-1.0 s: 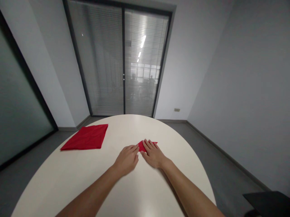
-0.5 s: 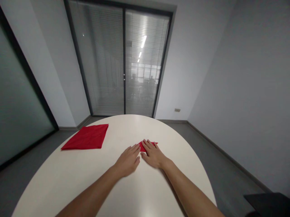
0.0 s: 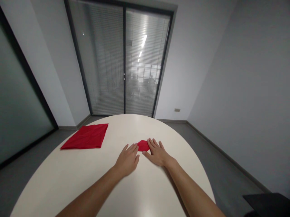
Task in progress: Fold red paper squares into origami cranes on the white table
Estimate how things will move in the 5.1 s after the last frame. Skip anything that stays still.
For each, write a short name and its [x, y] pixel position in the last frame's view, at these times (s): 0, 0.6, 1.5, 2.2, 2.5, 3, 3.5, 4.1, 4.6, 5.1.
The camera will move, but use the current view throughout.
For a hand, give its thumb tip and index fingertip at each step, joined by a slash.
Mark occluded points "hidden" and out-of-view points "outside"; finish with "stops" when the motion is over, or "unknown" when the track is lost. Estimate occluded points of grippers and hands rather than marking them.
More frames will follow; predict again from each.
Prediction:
partly folded red paper crane: [142, 146] [141, 147] [138, 147] [136, 146] [137, 146] [138, 148] [138, 148] [139, 149] [141, 149] [142, 149]
left hand: [138, 155]/[140, 147] [141, 155]/[142, 147] [135, 152]/[137, 146] [133, 149]/[134, 150] [134, 148]/[134, 150] [133, 146]/[133, 149] [132, 150]/[136, 152] [138, 154]/[138, 151] [138, 154]/[142, 152] [136, 160]/[143, 154]
right hand: [144, 151]/[148, 140] [142, 153]/[144, 142] [139, 156]/[138, 143] [144, 148]/[143, 151] [146, 148]/[145, 151] [147, 151]/[146, 153] [146, 150]/[140, 151] [148, 151]/[139, 147] [146, 153]/[141, 154] [149, 152]/[144, 152]

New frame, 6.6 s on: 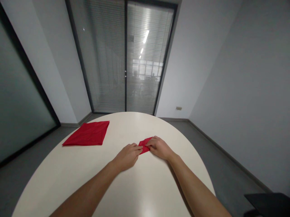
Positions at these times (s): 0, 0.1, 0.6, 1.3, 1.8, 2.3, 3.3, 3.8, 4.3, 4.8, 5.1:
left hand: [138, 154]/[144, 152] [139, 153]/[145, 152] [141, 156]/[143, 147] [136, 147]/[136, 149] [139, 150]/[139, 151] [138, 149]/[137, 151] [136, 148]/[137, 150] [136, 148]/[137, 148] [138, 148]/[139, 149] [137, 148]/[138, 150] [136, 148]/[137, 150]
right hand: [149, 146]/[143, 146] [147, 148]/[140, 144] [146, 148]/[146, 138] [148, 146]/[146, 138] [146, 147]/[143, 146] [145, 148]/[145, 149] [145, 147]/[144, 149] [147, 147]/[142, 144] [145, 146]/[141, 147] [147, 148]/[143, 148] [149, 147]/[145, 147]

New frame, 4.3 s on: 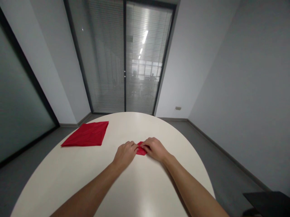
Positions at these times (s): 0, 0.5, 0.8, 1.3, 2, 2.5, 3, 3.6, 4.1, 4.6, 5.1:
right hand: [143, 147]/[139, 147] [145, 148]/[142, 148] [148, 147]/[143, 147] [149, 149]/[143, 139] [148, 147]/[144, 143] [146, 146]/[146, 145] [147, 145]/[151, 149] [148, 150]/[148, 149] [147, 146]/[143, 145] [149, 147]/[142, 147] [145, 149]/[139, 147]

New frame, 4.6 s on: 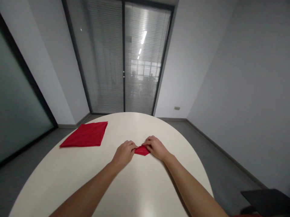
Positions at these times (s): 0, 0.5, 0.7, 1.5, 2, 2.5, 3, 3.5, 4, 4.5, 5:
partly folded red paper crane: [142, 150] [140, 150] [140, 148] [140, 145] [140, 144] [140, 144] [140, 144] [140, 145] [141, 141] stops
left hand: [133, 149]/[138, 149] [132, 150]/[138, 151] [132, 150]/[137, 150] [133, 152]/[139, 144] [133, 151]/[140, 145] [134, 150]/[139, 145] [134, 147]/[136, 147] [134, 149]/[137, 150] [133, 151]/[139, 147] [131, 149]/[131, 147] [136, 154]/[138, 142]
right hand: [148, 146]/[141, 147] [144, 149]/[138, 147] [142, 148]/[138, 145] [138, 154]/[140, 140] [142, 150]/[141, 140] [144, 148]/[140, 145] [145, 145]/[142, 147] [145, 145]/[142, 146] [136, 154]/[135, 142] [138, 153]/[138, 140] [140, 153]/[139, 140]

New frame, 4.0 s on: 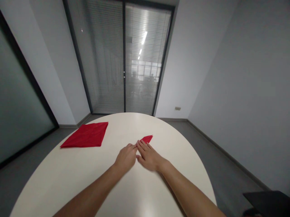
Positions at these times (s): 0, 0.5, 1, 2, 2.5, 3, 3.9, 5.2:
left hand: [134, 152]/[139, 149] [131, 150]/[132, 148] [137, 155]/[139, 144] [137, 150]/[138, 151] [136, 150]/[138, 149] [135, 151]/[138, 150] [136, 151]/[140, 150] [136, 149]/[137, 149]
right hand: [137, 156]/[136, 144] [139, 154]/[139, 142] [141, 154]/[140, 141] [146, 147]/[143, 148] [148, 147]/[143, 147] [148, 149]/[145, 149] [146, 149]/[142, 149] [143, 148]/[141, 147]

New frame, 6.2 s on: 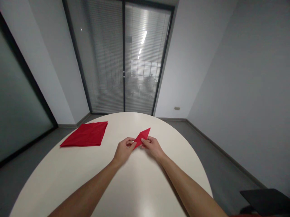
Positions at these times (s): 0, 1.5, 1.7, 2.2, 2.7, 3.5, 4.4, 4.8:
partly folded red paper crane: [141, 138] [140, 145] [140, 145] [138, 145] [140, 149] stops
left hand: [136, 142]/[136, 141] [138, 150]/[140, 150] [139, 151]/[140, 150] [138, 149]/[136, 146] [135, 150]/[140, 146] [133, 151]/[140, 146] [135, 146]/[138, 147] [136, 147]/[138, 147]

